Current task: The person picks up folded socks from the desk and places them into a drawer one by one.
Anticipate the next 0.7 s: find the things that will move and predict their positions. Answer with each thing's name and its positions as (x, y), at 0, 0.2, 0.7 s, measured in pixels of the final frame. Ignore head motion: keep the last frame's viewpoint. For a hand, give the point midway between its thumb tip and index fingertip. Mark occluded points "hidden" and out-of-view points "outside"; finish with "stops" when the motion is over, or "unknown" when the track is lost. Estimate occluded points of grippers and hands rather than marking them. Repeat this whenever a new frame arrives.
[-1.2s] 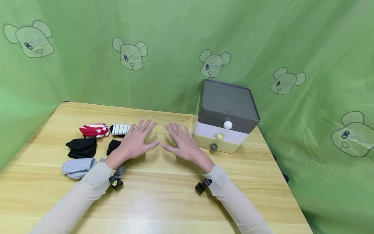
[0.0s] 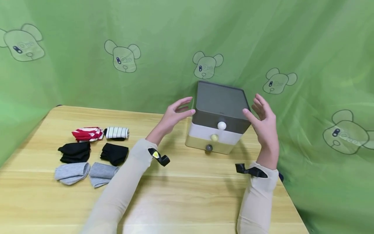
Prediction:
right hand: (259, 104) (259, 108) (258, 114)

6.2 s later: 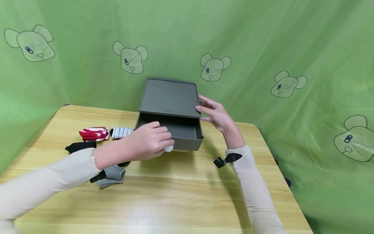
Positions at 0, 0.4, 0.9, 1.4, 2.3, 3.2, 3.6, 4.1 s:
folded black socks: (126, 154) (126, 154) (126, 154) (126, 154) (126, 154) (118, 156) (115, 148) (111, 115)
left hand: (180, 143) (180, 155) (179, 158) (163, 124) (134, 146) (132, 152) (128, 145) (123, 114)

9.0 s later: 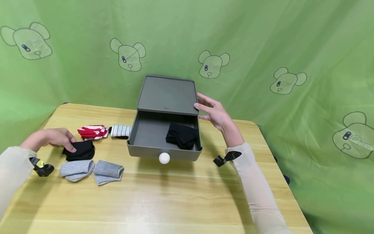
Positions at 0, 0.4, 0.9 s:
folded black socks: (79, 150) (76, 150) (67, 137)
left hand: (88, 149) (85, 146) (74, 131)

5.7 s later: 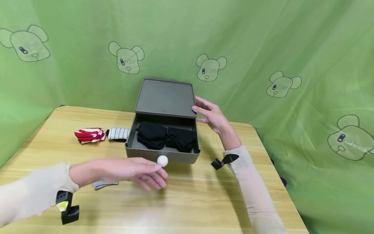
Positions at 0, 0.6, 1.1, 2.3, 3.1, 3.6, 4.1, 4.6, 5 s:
dark gray drawer with white knob: (164, 140) (165, 138) (166, 130) (166, 121) stops
white drawer with yellow knob: hidden hidden hidden (174, 136) (165, 135) (164, 140) (163, 148) stops
left hand: (173, 172) (177, 160) (179, 143) (177, 132) (174, 139) (174, 150) (172, 166) (178, 183) (173, 173)

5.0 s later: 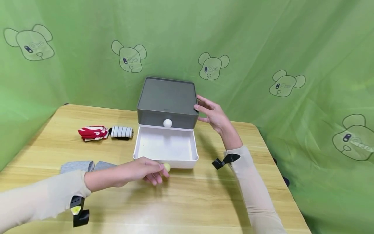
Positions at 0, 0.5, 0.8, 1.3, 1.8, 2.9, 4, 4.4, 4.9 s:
folded gray socks: (106, 166) (106, 166) (106, 166) (106, 166) (108, 173) (111, 169) (145, 132) (155, 147) (153, 148)
left hand: (175, 171) (155, 142) (134, 125) (126, 152) (122, 164) (121, 164) (153, 131) (163, 144) (161, 146)

